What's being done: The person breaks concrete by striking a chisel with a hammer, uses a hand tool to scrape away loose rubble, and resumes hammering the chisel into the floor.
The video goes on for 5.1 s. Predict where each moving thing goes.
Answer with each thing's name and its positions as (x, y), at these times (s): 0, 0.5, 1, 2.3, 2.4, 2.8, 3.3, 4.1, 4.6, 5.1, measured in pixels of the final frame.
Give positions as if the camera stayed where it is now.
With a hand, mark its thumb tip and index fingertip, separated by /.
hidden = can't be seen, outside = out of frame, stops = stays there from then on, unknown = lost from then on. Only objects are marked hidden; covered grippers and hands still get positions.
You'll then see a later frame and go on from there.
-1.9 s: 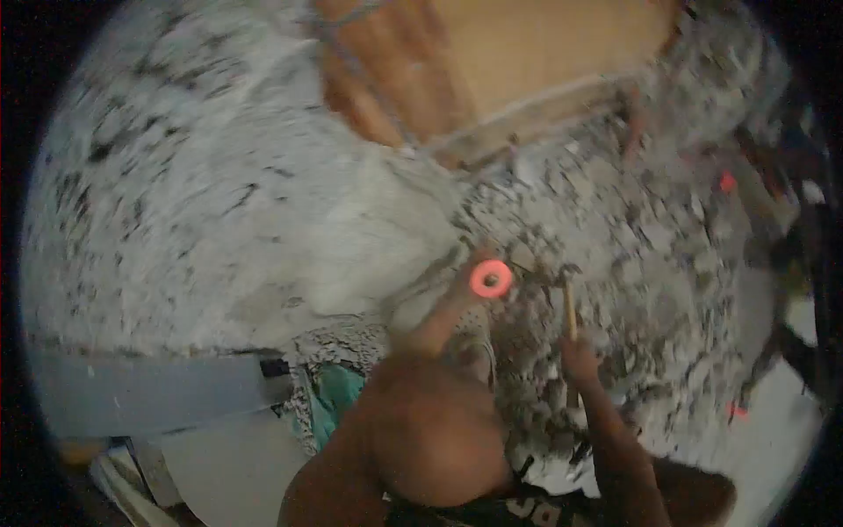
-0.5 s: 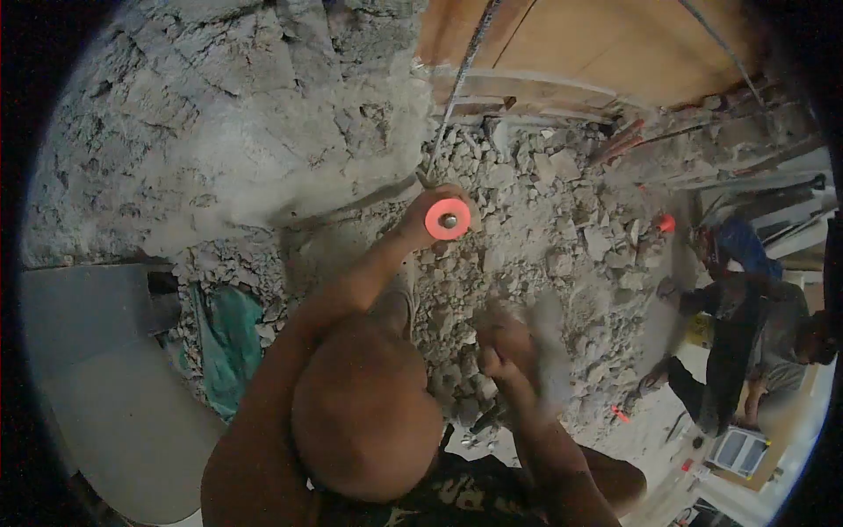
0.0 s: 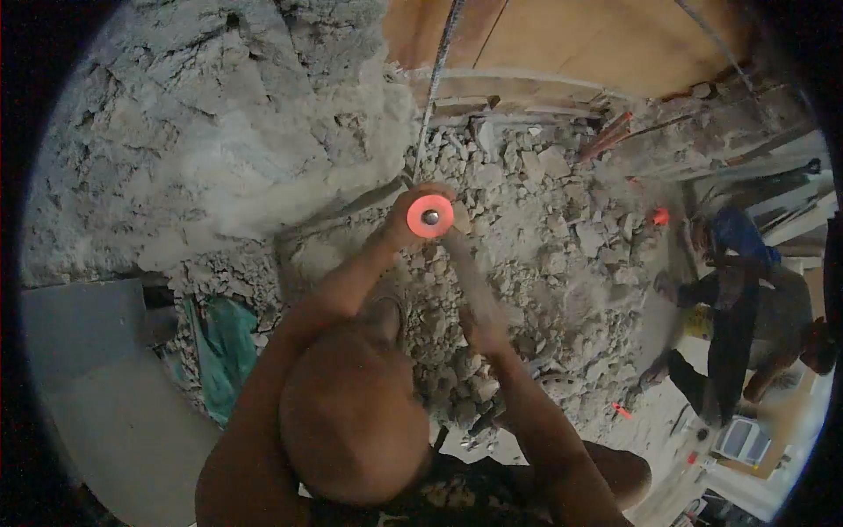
claw hammer with wooden handle: (477, 292) (473, 281) (484, 283) (457, 289) (505, 309) (473, 275) (458, 277) (473, 287) (468, 286) (458, 290)
left hand: (441, 223)/(444, 197) (439, 224)/(442, 195) (440, 223)/(441, 196) (431, 233)/(436, 210) (439, 226)/(441, 201) (440, 216)/(442, 204) (435, 219)/(436, 197) (435, 219)/(436, 207) (428, 211)/(433, 198) (430, 228)/(433, 207)
right hand: (467, 306)/(469, 308) (471, 308)/(468, 306) (469, 318)/(468, 307) (461, 324)/(465, 314) (472, 317)/(475, 300) (464, 299)/(471, 299) (463, 303)/(464, 293) (464, 308)/(468, 300) (463, 310)/(469, 299) (459, 316)/(464, 310)

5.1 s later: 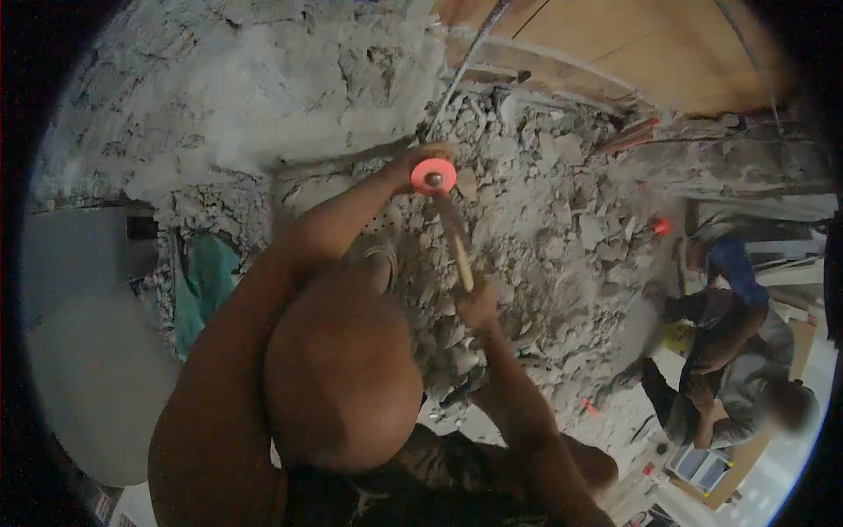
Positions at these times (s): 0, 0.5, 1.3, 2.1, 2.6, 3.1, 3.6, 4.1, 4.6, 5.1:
chisel with orange hand guard: (432, 175) (431, 172) (418, 194) (413, 223) (664, 496) (581, 339) (606, 310) (555, 327) (522, 359) (513, 342)
claw hammer with wooden handle: (460, 256) (495, 239) (540, 333) (569, 458) (557, 466) (588, 391) (546, 348) (552, 400) (618, 327) (601, 414)
metal trowel with black handle: (466, 390) (466, 390) (466, 390) (466, 390) (466, 390) (466, 390) (466, 390) (466, 390) (466, 390) (493, 372)
left hand: (444, 187)/(451, 166) (396, 180)/(400, 157) (432, 199)/(411, 195) (403, 214)/(397, 200) (674, 504)/(731, 405) (595, 350)/(599, 320) (626, 281)/(623, 263) (529, 387)/(562, 350) (589, 378)/(572, 338) unknown
right hand: (456, 282)/(462, 277) (463, 278)/(466, 271) (504, 368)/(502, 377) (569, 455)/(560, 458) (555, 469)/(544, 463) (579, 411)/(578, 387) (556, 358)/(560, 353) (555, 435)/(556, 394) (557, 341)/(554, 349) (474, 383)/(476, 380)

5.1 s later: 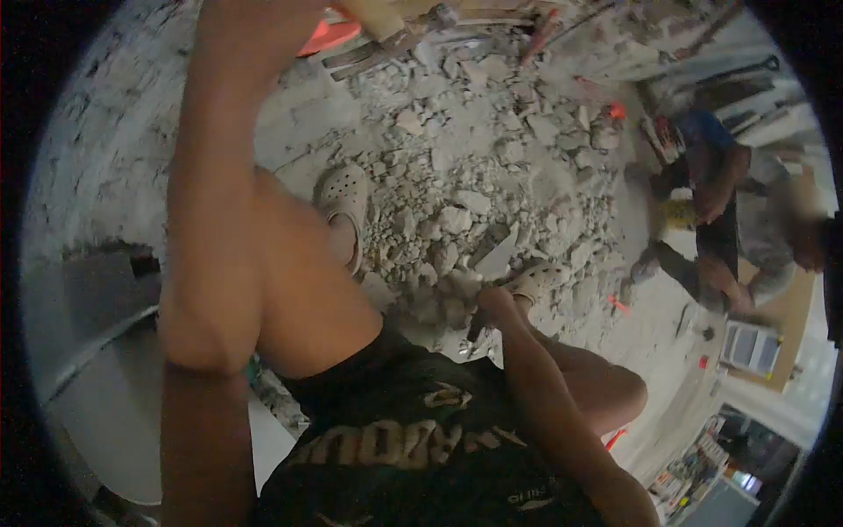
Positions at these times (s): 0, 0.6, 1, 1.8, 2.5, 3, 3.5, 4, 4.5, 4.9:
chisel with orange hand guard: (329, 34) (300, 67) (317, 54) (395, 56) (389, 58) (278, 52) (286, 46) (273, 67) (277, 65) outside
claw hammer with wooden handle: (375, 18) (328, 38) (349, 28) outside outside (299, 24) (305, 21) (297, 38) (303, 40) (291, 43)
metal trowel with black handle: (493, 270) (372, 182) (343, 188) (341, 196) (464, 137) (435, 145) (377, 142) (385, 137) (397, 139) (393, 74)
left hand: outside outside outside (427, 19)/(432, 19) (396, 29)/(440, 18) outside outside (274, 15)/outside (281, 22)/outside (300, 5)/(291, 9)
right hand: (487, 301)/(488, 297) (387, 207)/(400, 216) (348, 215)/(361, 222) (344, 216)/(351, 223) (449, 147)/(431, 159) (428, 182)/(432, 192) (380, 165)/(383, 180) (393, 157)/(394, 180) (405, 161)/(413, 178) (422, 92)/(409, 111)

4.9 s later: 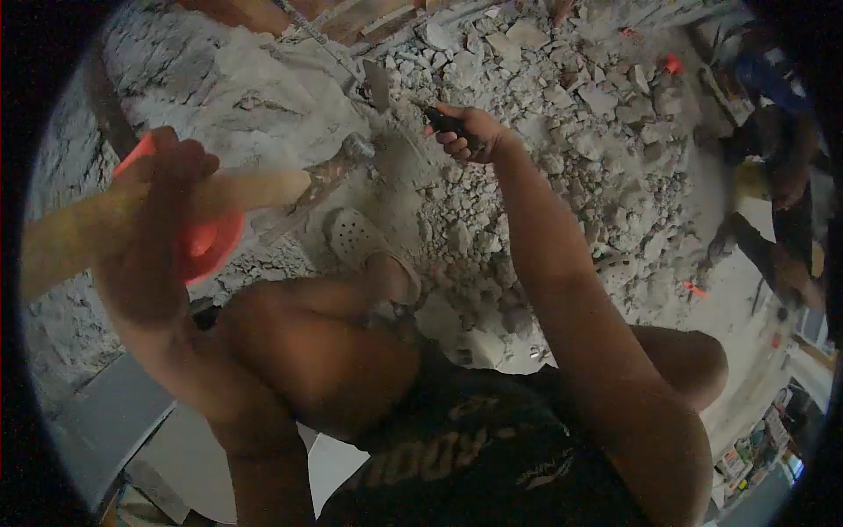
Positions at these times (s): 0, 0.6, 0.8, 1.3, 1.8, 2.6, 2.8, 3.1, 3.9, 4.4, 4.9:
chisel with orange hand guard: (138, 161) (170, 134) (210, 93) (229, 84) (177, 117) (196, 117) (219, 107) (222, 115) (214, 118) (302, 58) (284, 80)
claw hammer with wooden handle: (204, 198) (270, 184) (314, 153) (242, 169) (196, 207) (207, 231) (222, 207) (224, 210) (219, 217) (277, 147) (266, 188)
metal trowel with black handle: (393, 96) (448, 124) (431, 111) (427, 101) (411, 111) (442, 155) (414, 157) (446, 132) (458, 119) (459, 111) (453, 123)
left hand: (178, 155)/(182, 148) (207, 166)/(203, 137) (253, 143)/(251, 109) (306, 148)/(297, 144) (257, 173)/(248, 133) (340, 205)/(309, 154) (323, 170)/(296, 141) (317, 185)/(286, 141) (327, 219)/(335, 178) (394, 158)/(361, 115) (394, 184)/(358, 138)
right hand: (440, 102)/(430, 130) (487, 125)/(501, 123) (463, 110)/(478, 116) (431, 119)/(435, 139) (420, 129)/(431, 134) (457, 180)/(471, 188) (416, 179)/(428, 195) (451, 159)/(454, 167) (482, 131)/(493, 128) (492, 111)/(505, 102) (466, 135)/(493, 142)

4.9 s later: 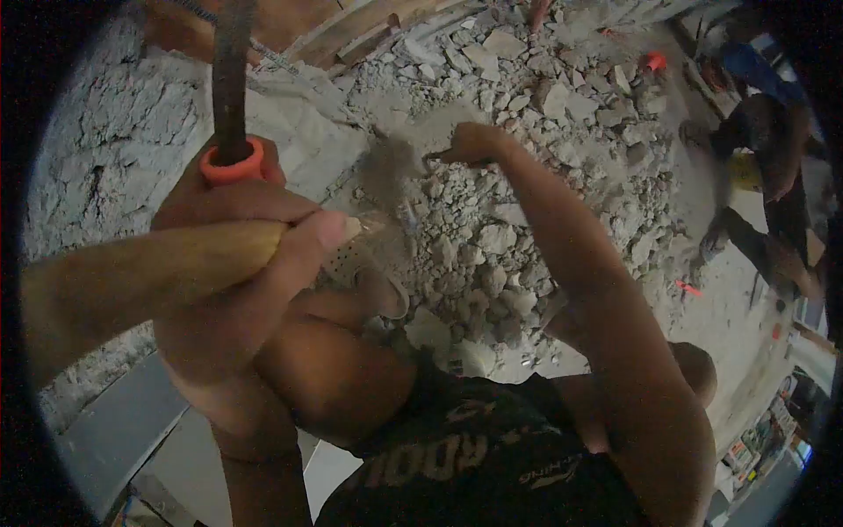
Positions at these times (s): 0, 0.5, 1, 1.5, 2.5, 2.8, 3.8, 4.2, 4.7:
chisel with orange hand guard: (233, 158) (203, 190) (210, 176) (204, 186) (225, 157) (236, 162) (223, 183) (269, 170) (247, 174)
claw hammer with wooden handle: (230, 250) (209, 275) (203, 262) (202, 283) (221, 249) (242, 249) (224, 281) (256, 282) (240, 285)
metal trowel with black handle: (429, 141) (445, 141) (399, 125) (474, 121) (389, 95) (411, 113) (491, 115) (374, 114) (450, 100)
left hand: (331, 238)/(300, 199) (294, 261)/(287, 242) (282, 229)/(266, 217) (279, 254)/(272, 244) (304, 237)/(282, 207) (319, 231)/(293, 208) (313, 262)/(286, 230) (344, 250)/(323, 227) (342, 253)/(321, 219)
right hand: (442, 152)/(469, 158) (466, 163)/(486, 166) (406, 139)/(422, 151) (463, 136)/(472, 148) (410, 99)/(421, 110) (417, 134)/(421, 148) (490, 131)/(495, 141) (387, 131)/(399, 130) (459, 123)/(468, 126)

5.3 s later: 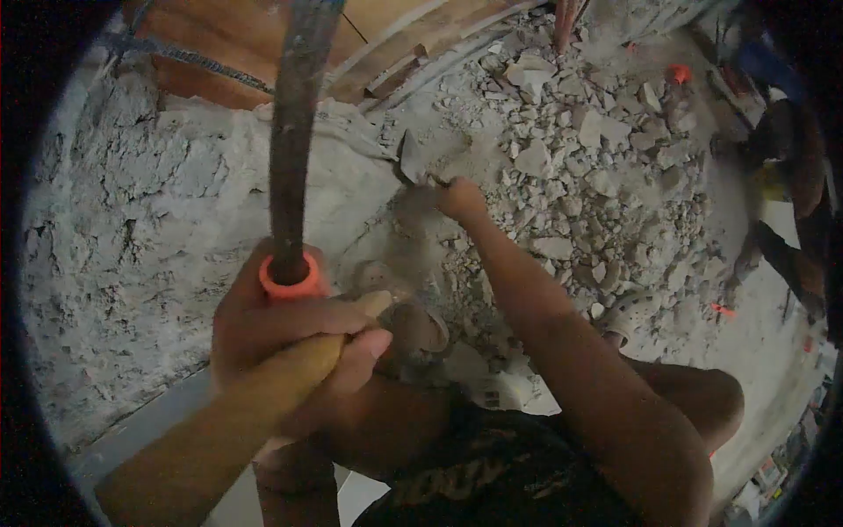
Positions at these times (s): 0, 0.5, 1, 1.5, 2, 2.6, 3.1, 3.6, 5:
chisel with orange hand guard: (288, 269) (317, 262) (323, 262) (306, 264) (331, 259) (328, 251) (344, 233) (353, 250) (348, 249)
claw hammer with wooden handle: (287, 375) (316, 376) (321, 377) (304, 373) (326, 374) (327, 356) (339, 342) (335, 368) (333, 357)
metal trowel with black handle: (418, 163) (428, 167) (456, 143) (452, 136) (426, 161) (426, 183) (434, 164) (428, 188) (429, 152)
left hand: (374, 344)/(354, 318) (410, 340)/(390, 316) (416, 338)/(400, 305) (393, 341)/(368, 312) (423, 341)/(408, 309) (422, 333)/(386, 305) (435, 320)/(405, 288) (443, 331)/(421, 301) (430, 333)/(410, 298)
right hand: (437, 184)/(449, 193) (452, 182)/(462, 187) (464, 164)/(474, 164) (470, 156)/(480, 159) (447, 177)/(460, 181) (456, 193)/(469, 198) (460, 176)/(475, 178) (450, 206)/(460, 211) (454, 163)/(464, 163)

